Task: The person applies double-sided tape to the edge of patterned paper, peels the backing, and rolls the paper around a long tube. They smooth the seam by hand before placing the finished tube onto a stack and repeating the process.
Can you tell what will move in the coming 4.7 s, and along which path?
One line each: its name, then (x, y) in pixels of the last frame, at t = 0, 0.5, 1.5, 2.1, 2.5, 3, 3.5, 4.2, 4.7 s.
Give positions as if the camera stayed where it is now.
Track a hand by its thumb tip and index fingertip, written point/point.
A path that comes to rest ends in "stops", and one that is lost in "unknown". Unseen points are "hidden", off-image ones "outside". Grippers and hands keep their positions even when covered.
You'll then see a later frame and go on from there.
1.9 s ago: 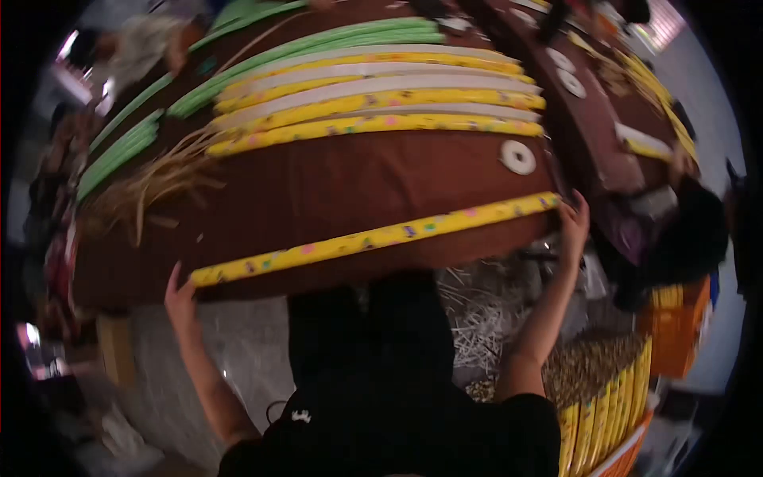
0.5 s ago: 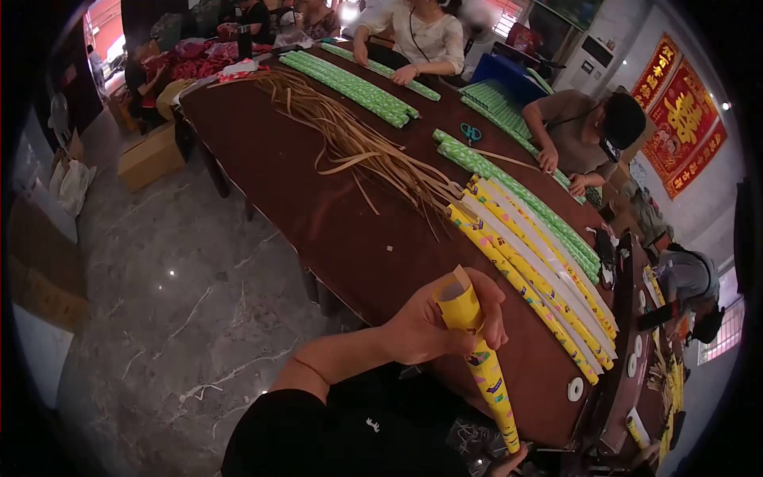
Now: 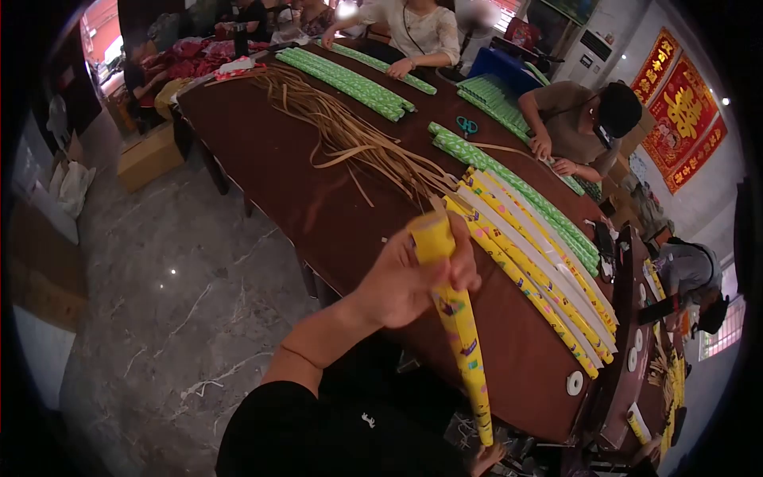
yellow patterned paper tube: (465, 346) (424, 289) (390, 207) (387, 217) (406, 223) (470, 278) (477, 257) (636, 333) (662, 422)
left hand: (442, 264)/(461, 232) (311, 180)/(351, 145) (281, 111)/(284, 123) (262, 103)/(278, 108) (265, 107)/(279, 112) (376, 145)/(385, 155) (432, 183)/(437, 171) (544, 401)/(568, 367) (523, 370)/(530, 366)
right hand: (487, 440)/(498, 436) (535, 414)/(551, 404) (564, 338)/(560, 316) (546, 340)/(539, 323) (547, 330)/(539, 317) (555, 397)/(541, 389) (454, 430)/(464, 408) (452, 422)/(476, 414) (614, 401)/(610, 400)

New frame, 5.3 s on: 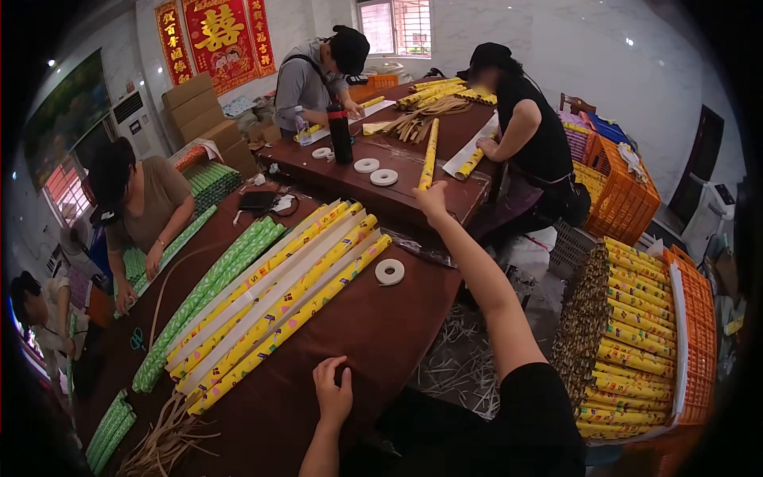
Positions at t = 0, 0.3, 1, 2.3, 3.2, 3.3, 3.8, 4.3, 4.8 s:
yellow patterned paper tube with white flap: (292, 322) (292, 322) (292, 322) (274, 323) (308, 412) (312, 415) (334, 409) (344, 401) (343, 401)
left hand: (348, 371)/(345, 360) (348, 371)/(345, 360) (348, 370)/(345, 359) (351, 424)/(344, 413) (281, 453)/(271, 440) (278, 456)/(271, 443) (305, 457)/(293, 443) (320, 449)/(310, 436) (329, 445)/(312, 429)
right hand: (412, 190)/(432, 182) (402, 191)/(420, 182) (400, 203)/(419, 181) (306, 281)/(296, 271) (362, 373)/(341, 368) (359, 381)/(337, 376) (359, 389)/(347, 387) (370, 385)/(358, 381) (371, 391)/(352, 381)

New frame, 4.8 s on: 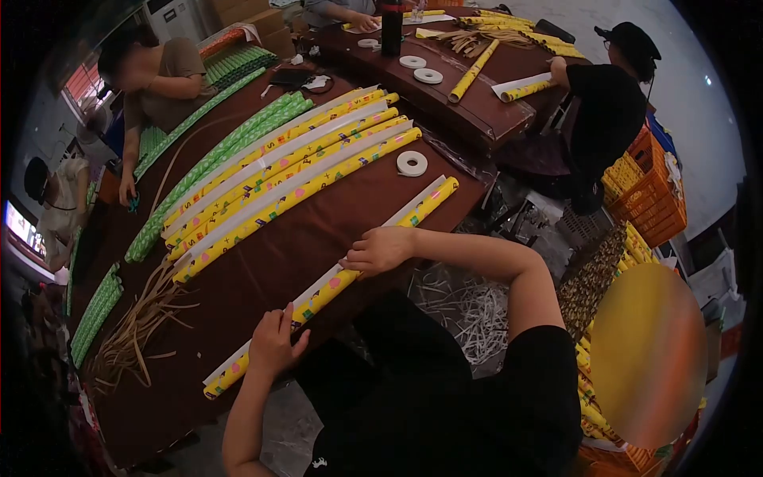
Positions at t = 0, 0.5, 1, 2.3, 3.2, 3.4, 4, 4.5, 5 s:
yellow patterned paper tube with white flap: (330, 287) (327, 291) (287, 332) (280, 333) (280, 335) (285, 333) (298, 325) stops
white double-sided tape roll: (411, 163) (408, 163) (335, 194) (218, 360) (226, 371) (226, 369) (232, 358) hidden hidden
left hand: (303, 330)/(291, 308) (301, 331)/(291, 307) (302, 329)/(289, 312) (215, 397)/(200, 394) (223, 389)/(216, 387) (212, 393)/(210, 393) (208, 385)/(191, 380) stops
right hand: (362, 279)/(346, 263) (409, 176)/(408, 165) (342, 198)/(335, 197) (213, 348)/(220, 357) (234, 382)/(227, 373) (233, 381)/(222, 371) (233, 371)/(231, 369) (236, 364)/(234, 360) (234, 364)/(237, 356)

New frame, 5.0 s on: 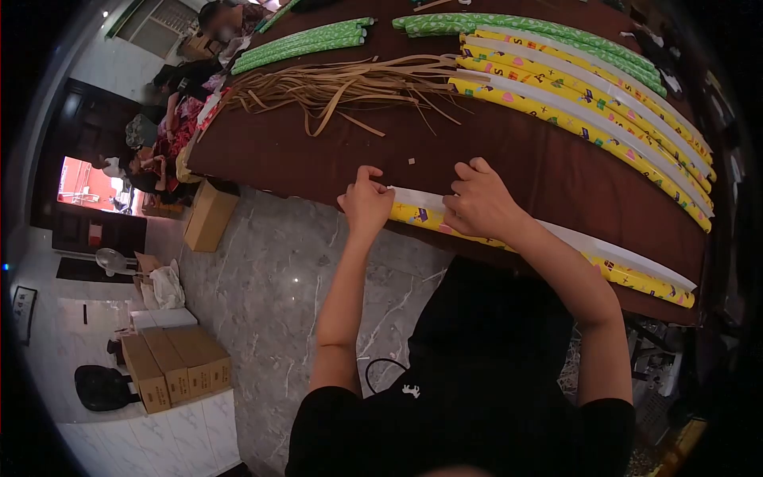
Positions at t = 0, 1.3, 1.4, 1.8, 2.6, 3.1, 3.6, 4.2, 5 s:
yellow patterned paper tube with white flap: (546, 252) (575, 248) (582, 250) (585, 251) (542, 247) (555, 251) (560, 253) stops
white double-sided tape roll: hidden hidden hidden hidden (598, 243) (590, 243) hidden hidden (618, 249)
left hand: (390, 191)/(377, 176) (434, 210)/(425, 191) (432, 207)/(422, 189) (429, 206)/(421, 191) (438, 219)/(439, 201) (436, 218)/(439, 201) (436, 218)/(441, 201) (515, 247)/(511, 225) (562, 260)/(565, 237)
right hand: (451, 211)/(461, 208) (442, 219)/(456, 210) (437, 215)/(457, 204) (441, 217)/(455, 202) (582, 232)/(597, 216) (576, 233)/(592, 214) (576, 232)/(589, 214) (578, 229)/(587, 214) (598, 240)/(617, 229)

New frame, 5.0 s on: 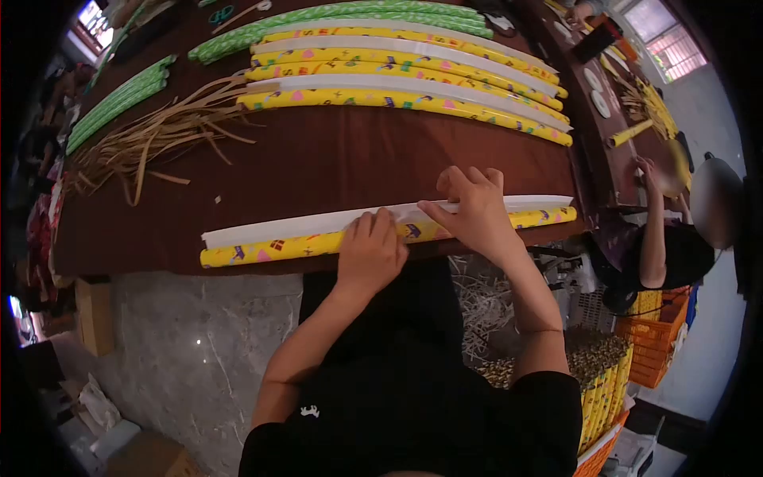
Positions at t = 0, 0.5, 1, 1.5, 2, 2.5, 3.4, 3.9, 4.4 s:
yellow patterned paper tube with white flap: (393, 233) (404, 231) (429, 228) (426, 229) (437, 228) (444, 226) (448, 222) (446, 220) (457, 219)
white double-sided tape roll: (453, 206) (549, 203) (545, 201) (534, 201) (568, 205) (582, 206) (580, 203) (579, 202) (585, 194)
left hand: (397, 239)/(391, 215) (396, 240)/(388, 215) (394, 240)/(388, 214) (504, 231)/(498, 211) (514, 225)/(508, 203) (512, 226)/(507, 203) (520, 214)/(512, 204) (558, 199)/(556, 188) (568, 197)/(564, 193)
right hand: (425, 206)/(445, 187) (523, 203)/(545, 191) (514, 196)/(535, 187) (513, 196)/(534, 183) (549, 201)/(565, 192) (567, 200)/(585, 195) (559, 196)/(576, 193) (575, 207)/(584, 195) (576, 202)/(587, 193)

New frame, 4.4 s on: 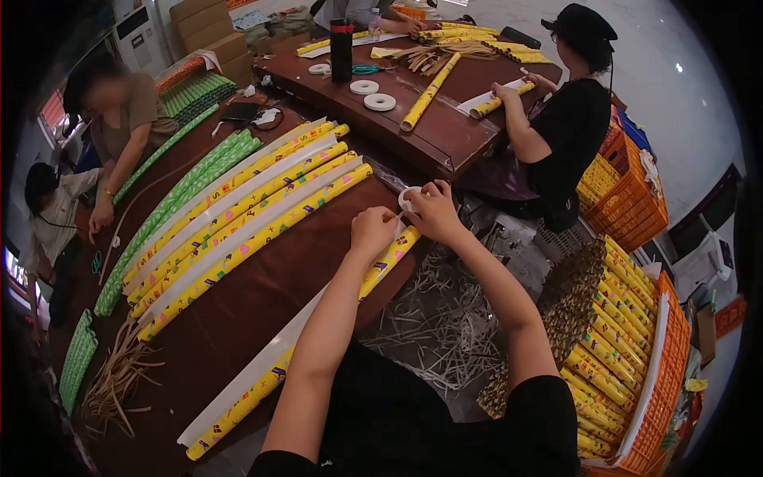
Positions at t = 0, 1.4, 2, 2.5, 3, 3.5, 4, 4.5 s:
yellow patterned paper tube with white flap: (316, 324) (313, 334) (310, 339) (304, 342) (289, 359) (270, 379) (265, 381) (253, 393)
white double-sided tape roll: (410, 199) (408, 207) (407, 202) (387, 196) (388, 201) (382, 203) stops
left hand: (395, 219)/(391, 218) (396, 221)/(390, 223) (395, 222)/(391, 223) (397, 223)/(392, 222) (366, 175)/(384, 187) (275, 405)/(244, 393) (227, 419)/(216, 421) (223, 419)/(206, 418)
right hand: (407, 214)/(407, 199) (405, 217)/(399, 212) (407, 211)/(394, 175) (385, 194)/(389, 176) (378, 292)/(362, 276) (371, 289)/(362, 272) (367, 275)/(358, 259) (179, 433)/(179, 416)

